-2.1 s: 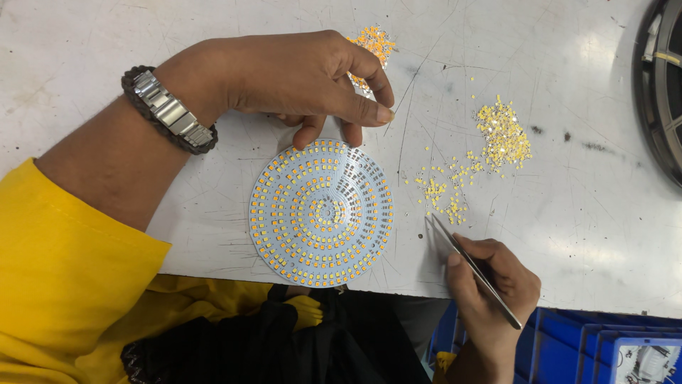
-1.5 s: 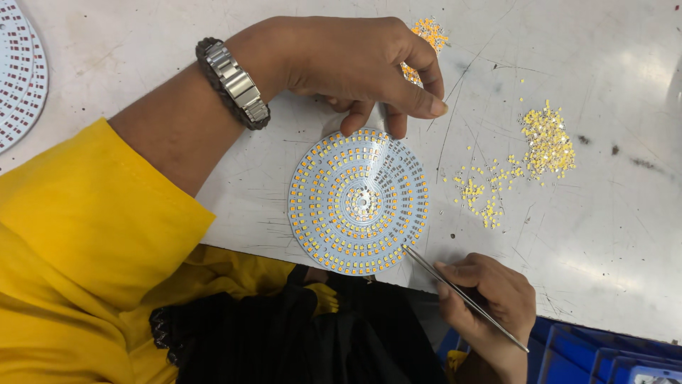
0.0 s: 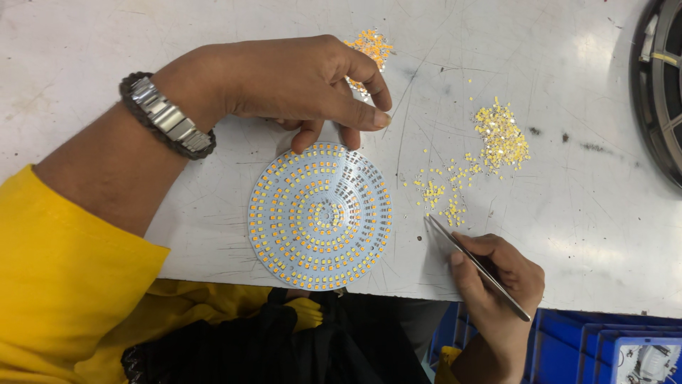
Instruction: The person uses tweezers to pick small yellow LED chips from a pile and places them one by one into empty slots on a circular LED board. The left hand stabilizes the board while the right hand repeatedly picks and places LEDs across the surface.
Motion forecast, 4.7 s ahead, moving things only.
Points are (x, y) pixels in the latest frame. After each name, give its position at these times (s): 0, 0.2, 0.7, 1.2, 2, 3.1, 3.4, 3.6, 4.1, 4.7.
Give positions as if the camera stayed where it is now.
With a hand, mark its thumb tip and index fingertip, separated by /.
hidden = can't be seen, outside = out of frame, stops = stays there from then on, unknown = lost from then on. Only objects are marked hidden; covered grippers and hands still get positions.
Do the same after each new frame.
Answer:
metal tweezers: (480, 269) (465, 279) (438, 280) (453, 290) (478, 261) (448, 259) (446, 266) (444, 267) (459, 228) (462, 237)
left hand: (380, 126)/(377, 117) (384, 124)/(380, 116) (394, 123)/(384, 115) (391, 125)/(385, 115) (378, 132)/(375, 114) (392, 130)/(387, 117) (395, 129)/(386, 117) (390, 130)/(386, 113) (389, 155)/(390, 133) (389, 157)/(388, 135)
right hand: (457, 250)/(461, 239) (436, 260)/(438, 250) (410, 268)/(414, 257) (425, 277)/(431, 268) (456, 242)/(459, 232) (419, 253)/(423, 239) (416, 258)/(420, 244) (419, 258)/(422, 247) (437, 217)/(440, 204) (438, 223)/(439, 210)

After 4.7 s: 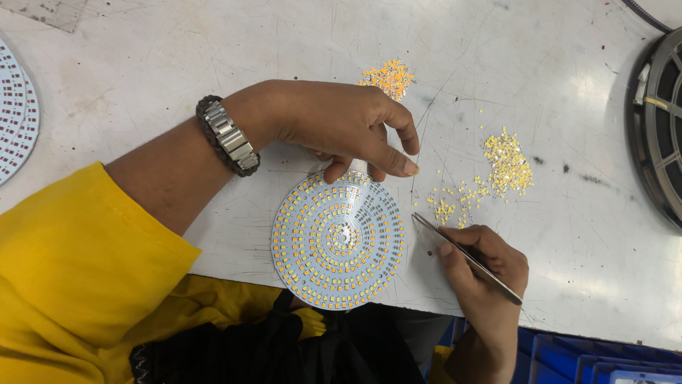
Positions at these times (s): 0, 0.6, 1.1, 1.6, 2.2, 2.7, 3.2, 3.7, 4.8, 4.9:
metal tweezers: (467, 258) (464, 253) (450, 328) (455, 313) (501, 318) (447, 301) (493, 280) (523, 281) (392, 314) (387, 310)
round LED board with yellow and orange chips: (339, 239) (339, 239) (339, 239) (339, 239) (339, 239) (330, 206) (319, 226) stops
left hand: (406, 178)/(402, 157) (405, 178)/(402, 158) (416, 175)/(404, 159) (416, 174)/(406, 158) (402, 130)/(384, 115) (394, 102)/(381, 108) (388, 124)/(389, 124) (389, 128)/(387, 125) (424, 145)/(399, 146) (423, 143)/(397, 142)
right hand: (444, 243)/(445, 231) (441, 241)/(446, 227) (426, 308)/(433, 298) (428, 301)/(431, 288) (512, 329)/(489, 320) (446, 298)/(429, 283) (478, 261)/(479, 253) (538, 288)/(523, 286) (374, 286)/(385, 280) (370, 282)/(381, 275)

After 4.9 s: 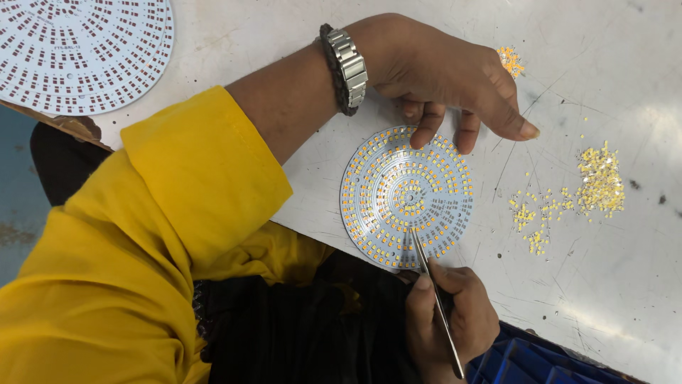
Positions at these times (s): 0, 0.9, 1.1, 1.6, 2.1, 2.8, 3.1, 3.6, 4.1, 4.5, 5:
metal tweezers: (437, 302) (537, 304) (540, 300) (539, 292) (419, 318) (524, 321) (512, 317) (498, 308) (501, 309) (503, 309) (499, 303)
left hand: (530, 144)/(486, 139) (471, 113)/(447, 111) (472, 115)/(445, 113) (468, 113)/(448, 107) (490, 107)/(472, 89) (471, 107)/(453, 105) (464, 111)/(454, 104) stops
right hand: (424, 271)/(435, 267) (526, 277)/(527, 273) (531, 274)/(531, 269) (535, 269)/(534, 265) (407, 291)/(417, 288) (520, 284)/(521, 286) (505, 289)/(513, 289) (485, 280)/(494, 279) (489, 280)/(496, 278) (494, 281)/(500, 277) (490, 277)/(496, 276)

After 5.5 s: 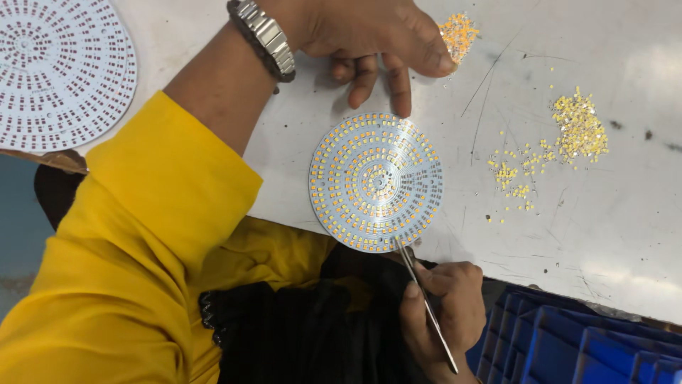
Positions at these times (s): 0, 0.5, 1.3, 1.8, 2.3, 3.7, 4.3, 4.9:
metal tweezers: (426, 305) (425, 309) (518, 293) (524, 290) (486, 293) (512, 286) (515, 285) (431, 307)
left hand: (439, 66)/(422, 57) (442, 74)/(432, 52) (430, 81)/(421, 72) (428, 82)/(420, 72) (437, 73)/(430, 69) (425, 80)/(421, 69) (427, 81)/(421, 69) (441, 77)/(429, 58)
right hand: (410, 278)/(423, 278) (406, 280)/(419, 279) (507, 270)/(512, 265) (512, 264)/(518, 262) (470, 264)/(478, 265) (497, 263)/(506, 258) (500, 261)/(508, 256) (412, 277)/(425, 279)

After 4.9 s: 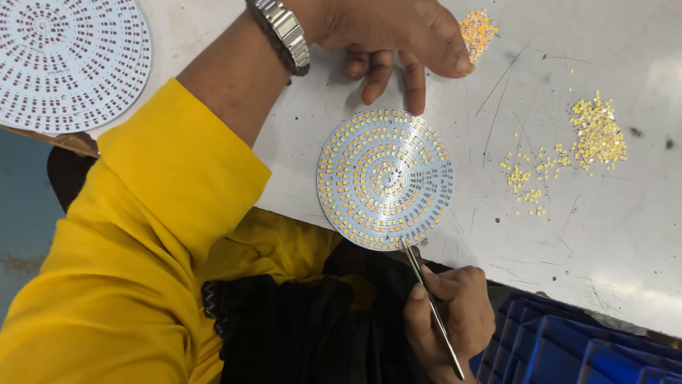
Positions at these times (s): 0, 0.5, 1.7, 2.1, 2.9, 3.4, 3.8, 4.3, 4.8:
metal tweezers: (433, 309) (438, 313) (424, 304) (462, 305) (537, 287) (464, 287) (454, 280) (555, 286) (551, 284)
left hand: (455, 74)/(443, 56) (462, 76)/(449, 55) (462, 73)/(446, 50) (456, 71)/(449, 61) (446, 84)/(434, 73) (464, 73)/(451, 71) (462, 76)/(448, 63) (443, 82)/(440, 72) (448, 81)/(435, 74)
right hand: (415, 277)/(428, 281) (420, 281)/(434, 278) (407, 278)/(418, 277) (448, 278)/(458, 280) (524, 262)/(531, 256) (445, 260)/(454, 259) (432, 255)/(442, 251) (541, 259)/(544, 254) (540, 262)/(542, 258)

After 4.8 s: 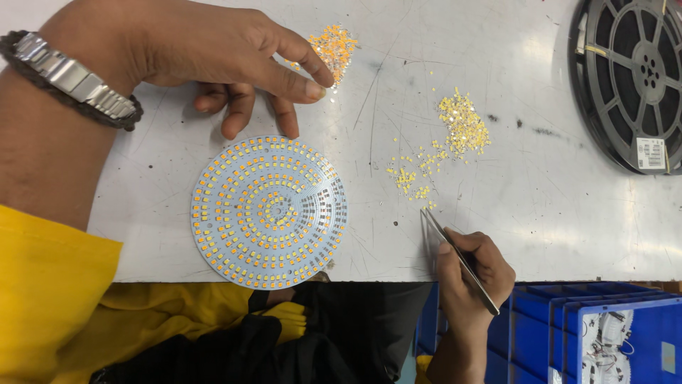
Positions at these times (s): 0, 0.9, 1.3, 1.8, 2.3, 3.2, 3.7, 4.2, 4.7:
metal tweezers: (460, 261) (369, 266) (440, 256) (461, 254) (384, 297) (456, 268) (468, 255) (440, 275) (380, 300)
left hand: (319, 97)/(315, 87) (330, 90)/(325, 76) (322, 95)/(326, 83) (316, 102)/(317, 80) (322, 88)/(320, 79) (309, 92)/(315, 77) (312, 100)/(314, 81) (315, 92)/(316, 81) (325, 89)/(319, 70)
right hand: (448, 243)/(449, 239) (343, 245)/(349, 234) (422, 237)/(422, 229) (450, 235)/(452, 230) (361, 276)/(369, 270) (438, 246)/(438, 238) (454, 237)/(457, 231) (424, 249)/(425, 256) (356, 278)/(368, 273)

